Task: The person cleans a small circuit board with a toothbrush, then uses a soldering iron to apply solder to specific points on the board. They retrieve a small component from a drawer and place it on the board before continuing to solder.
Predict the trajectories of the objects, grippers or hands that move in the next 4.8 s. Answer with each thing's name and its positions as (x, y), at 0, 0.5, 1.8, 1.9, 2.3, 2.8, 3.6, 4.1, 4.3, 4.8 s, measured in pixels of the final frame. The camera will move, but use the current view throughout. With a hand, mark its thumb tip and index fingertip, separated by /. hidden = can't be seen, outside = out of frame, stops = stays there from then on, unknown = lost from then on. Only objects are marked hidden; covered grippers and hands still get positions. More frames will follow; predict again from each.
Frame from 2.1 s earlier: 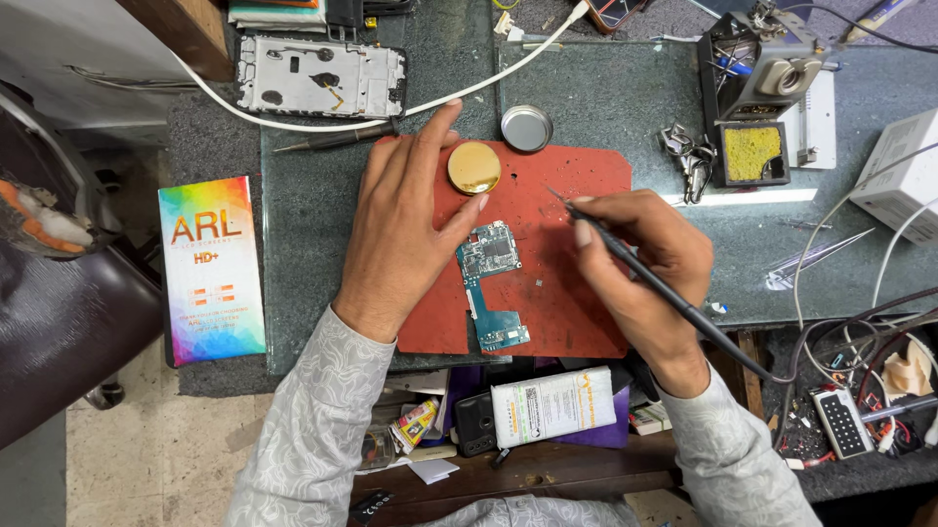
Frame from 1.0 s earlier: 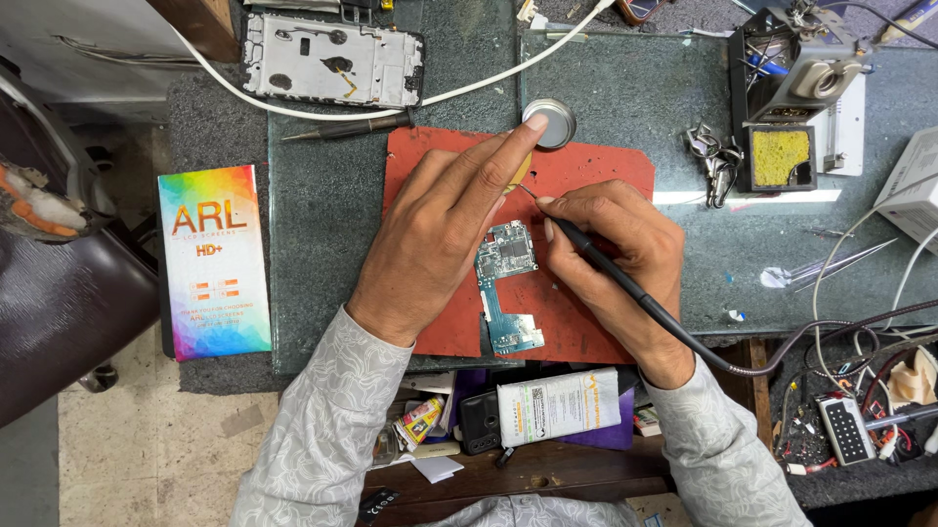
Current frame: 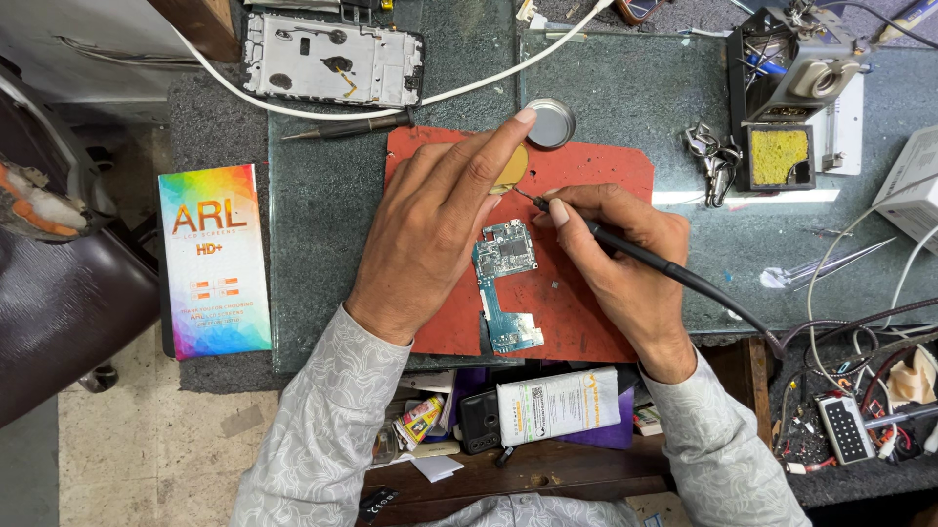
black soldering iron: (627, 247) (626, 243) (656, 307) (653, 316) stops
round yellow flux tin: (507, 165) (513, 172) (484, 157) stops
left hand: (502, 199)/(524, 118) (490, 190)/(530, 125) (508, 287)/(497, 226) (509, 288)/(498, 226) (505, 283)/(504, 228) (503, 288)/(509, 234) stops
right hand: (559, 209)/(555, 199) (556, 202)/(550, 198) (610, 276)/(601, 259) (599, 286)/(595, 263) (593, 294)/(597, 274) (585, 286)/(591, 271) (580, 285)/(584, 265) (580, 284)/(584, 266) (580, 284)/(585, 266) (582, 287)/(587, 277)

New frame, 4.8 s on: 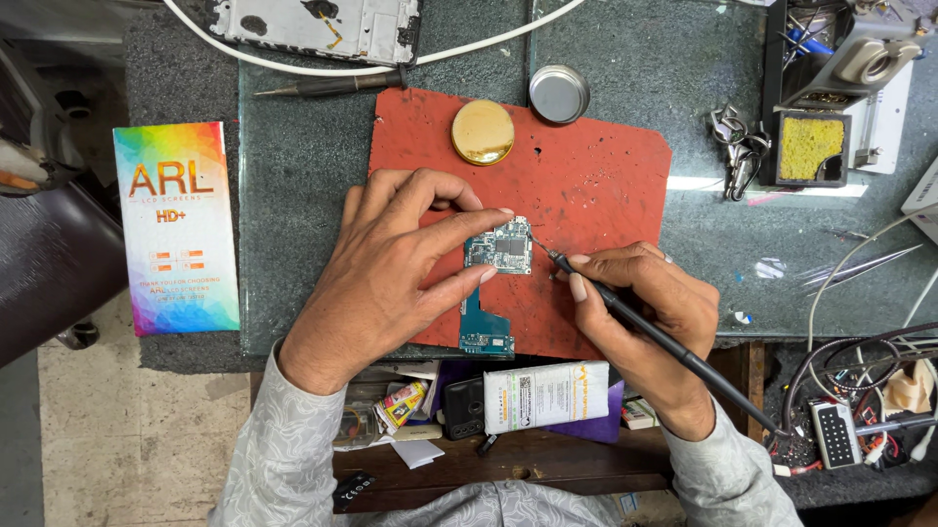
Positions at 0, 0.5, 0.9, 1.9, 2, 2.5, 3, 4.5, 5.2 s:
black soldering iron: (646, 325) (647, 329) (647, 332) (646, 334) (646, 336) (645, 340) (644, 340) (644, 348) (643, 350)
right hand: (577, 282)/(585, 272) (577, 283)/(586, 277) (578, 283)/(586, 280) (577, 289)/(587, 286) (579, 289)/(586, 287) (576, 292)/(586, 293) (576, 296)/(586, 297) (574, 302)/(586, 303) (574, 305)/(586, 310)

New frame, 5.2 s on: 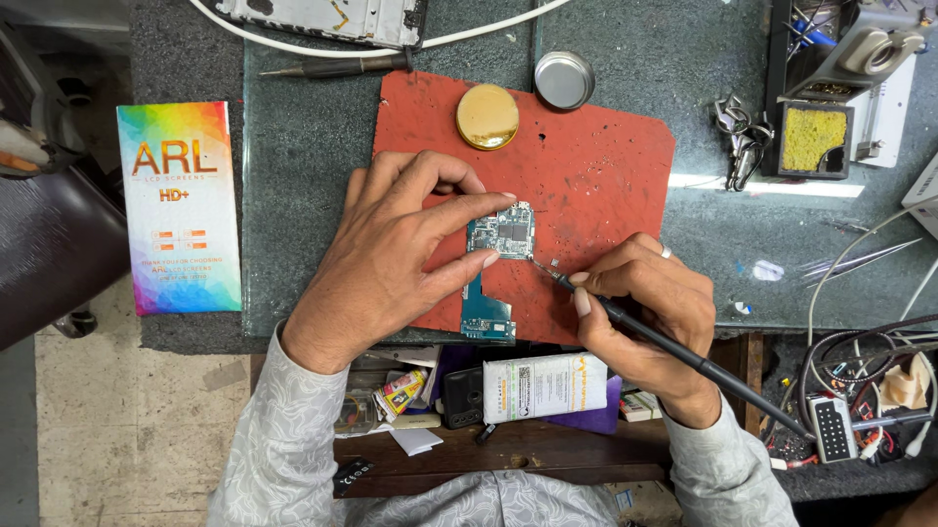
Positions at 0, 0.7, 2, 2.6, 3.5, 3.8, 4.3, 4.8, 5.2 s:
black soldering iron: (649, 337) (644, 338) (639, 339) (736, 289) (792, 280) stops
black smartphone: hidden hidden hidden hidden hidden (665, 392) (652, 378) (651, 361) (656, 363)
left hand: (498, 266)/(506, 206) (497, 265)/(504, 207) (496, 264)/(504, 205) (629, 430)/(646, 406) (662, 390)/(672, 377) (632, 383)/(671, 360) (617, 402)/(641, 348) (644, 427)/(649, 415) (648, 427)/(652, 417)
right hand: (581, 292)/(593, 297) (577, 293)/(590, 297) (577, 293)/(593, 296) (707, 269)/(691, 256) (767, 255)/(746, 237) (765, 259)/(747, 242) (768, 261)/(748, 243) (764, 259)/(746, 242) (761, 260)/(739, 242)

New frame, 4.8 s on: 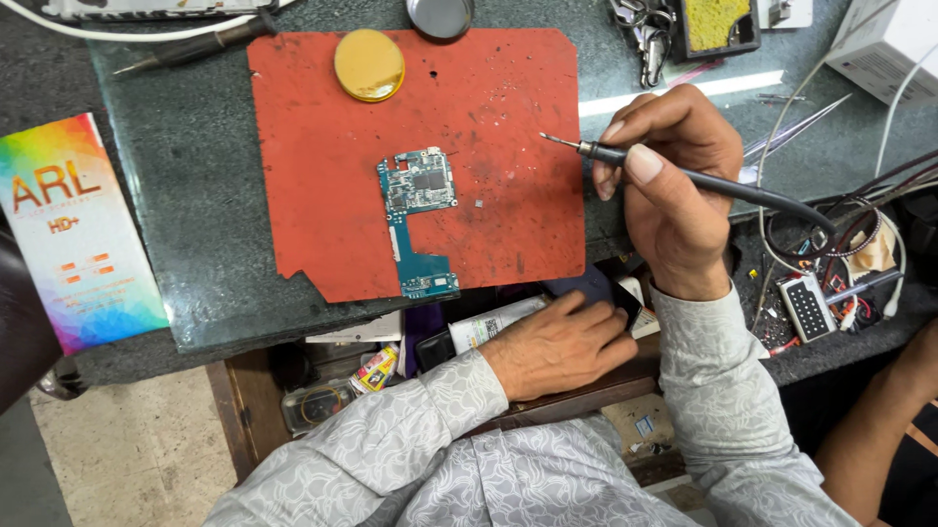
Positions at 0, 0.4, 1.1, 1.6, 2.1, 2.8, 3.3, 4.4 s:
black soldering iron: (674, 174) (672, 177) (664, 183) (646, 162) (611, 127) (698, 207) (686, 256) (712, 297)
black smartphone: (598, 294) (602, 295) (600, 314) (588, 301) stops
white printed packet: (491, 325) (491, 325) (491, 325) (491, 325) (491, 325) (491, 325) (499, 322) (512, 327)
left hand: (606, 360)/(608, 347) (610, 359)/(612, 348) (604, 356)/(615, 317) (299, 422)/(325, 379) (322, 417)/(343, 374) (413, 400)/(447, 367) (416, 334)/(493, 317) (448, 416)/(449, 388)
right hand: (643, 159)/(629, 147) (641, 161)/(624, 149) (632, 160)/(625, 152) (632, 158)/(624, 150) (626, 155)/(604, 152) (693, 180)/(640, 155) (646, 254)/(637, 206) (691, 270)/(652, 225)

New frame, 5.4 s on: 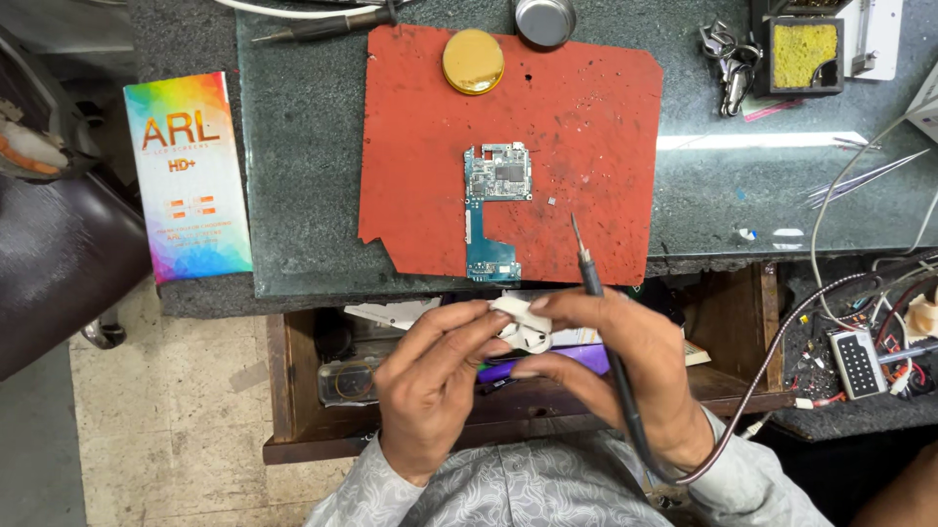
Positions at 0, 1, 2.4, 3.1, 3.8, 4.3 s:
black soldering iron: (610, 344) (734, 389) (817, 354) (839, 344) (832, 341) (826, 344)
white earbud case: (522, 324) (535, 357) stops
black smartphone: (657, 300) (657, 300) (657, 300) (681, 317) (665, 303) (668, 310)
left hand: (491, 338)/(501, 312) (429, 392)/(423, 368) (567, 429)/(581, 404) (668, 320)/(677, 291) (682, 347)/(687, 333) (652, 357)/(651, 344)
right hand: (530, 361)/(554, 306) (664, 328)/(696, 317) (786, 281)/(800, 295) (815, 283)/(817, 292) (810, 281)/(819, 286) (833, 302)/(823, 273)

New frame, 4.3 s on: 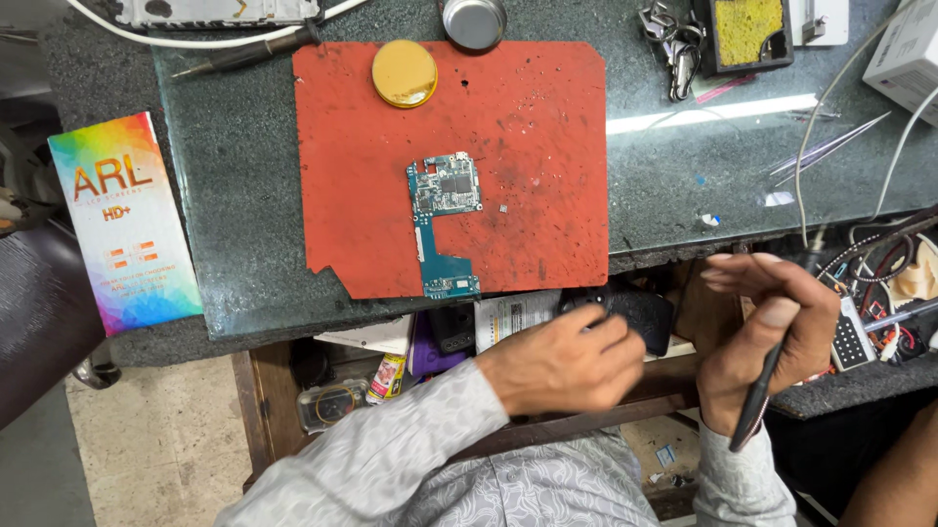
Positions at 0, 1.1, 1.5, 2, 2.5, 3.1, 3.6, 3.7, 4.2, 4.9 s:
black soldering iron: (777, 344) (630, 194) (623, 204) (620, 212) (614, 218) (606, 211) (612, 215) (612, 213) (616, 217) (612, 208)
small blue circuit board: (444, 218) (448, 217) (452, 223) (464, 224) stops
left hand: (618, 365)/(615, 352) (446, 214)/(442, 148) (450, 219)/(446, 154) (467, 215)/(447, 156) (467, 214)/(443, 156) (468, 216)/(447, 159) stops
right hand: (777, 304)/(772, 270) (537, 188)/(540, 174) (533, 191)/(540, 177) stops

